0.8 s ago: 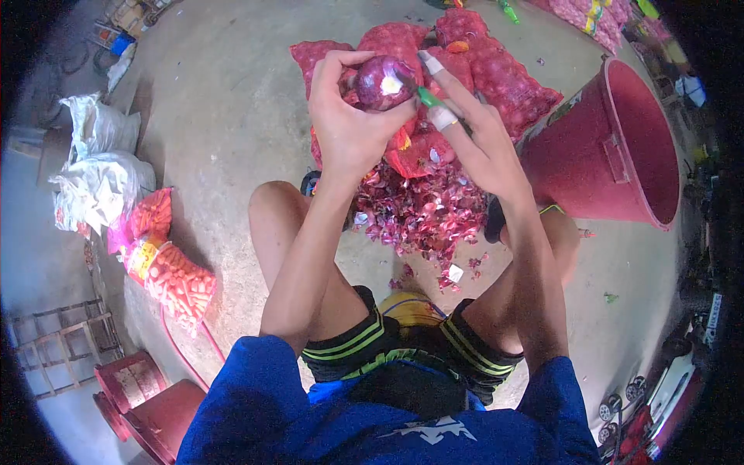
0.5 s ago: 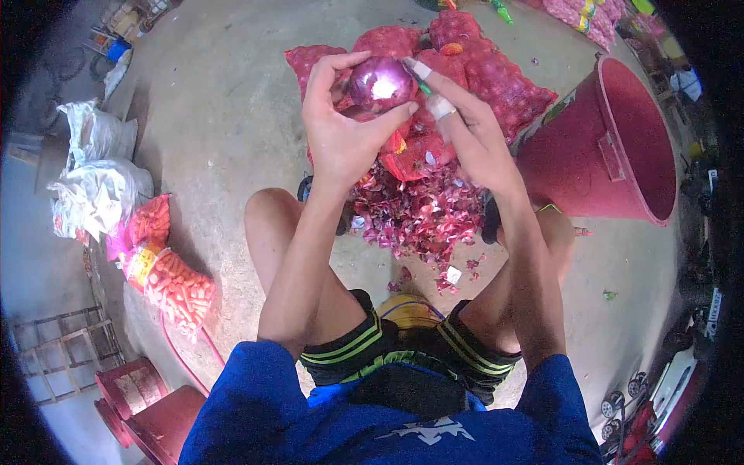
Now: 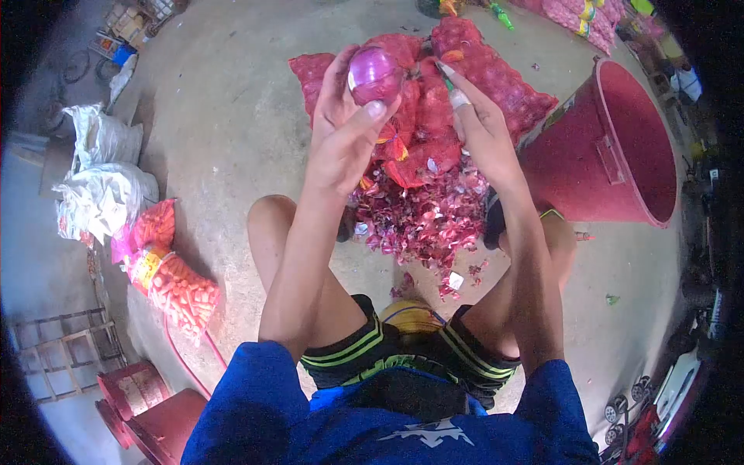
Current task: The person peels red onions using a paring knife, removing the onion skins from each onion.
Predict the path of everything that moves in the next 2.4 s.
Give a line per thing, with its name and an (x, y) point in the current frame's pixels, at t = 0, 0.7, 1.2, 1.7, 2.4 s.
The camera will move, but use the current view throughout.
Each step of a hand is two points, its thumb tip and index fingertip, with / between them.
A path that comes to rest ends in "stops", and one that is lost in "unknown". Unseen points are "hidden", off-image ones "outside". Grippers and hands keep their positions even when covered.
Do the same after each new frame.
red onion: (374, 77) (363, 87) (418, 92) (383, 90) (399, 92)
green-handled paring knife: (449, 85) (457, 99) (492, 92) (449, 99) (468, 78)
left hand: (384, 109)/(354, 51) (342, 79)/(367, 60) (416, 96)/(407, 67) (412, 112)/(375, 67) (415, 117)/(385, 68)
right hand: (456, 98)/(447, 72) (456, 114)/(458, 98) (471, 80)/(469, 61) (454, 121)/(446, 93) (465, 89)/(461, 60)

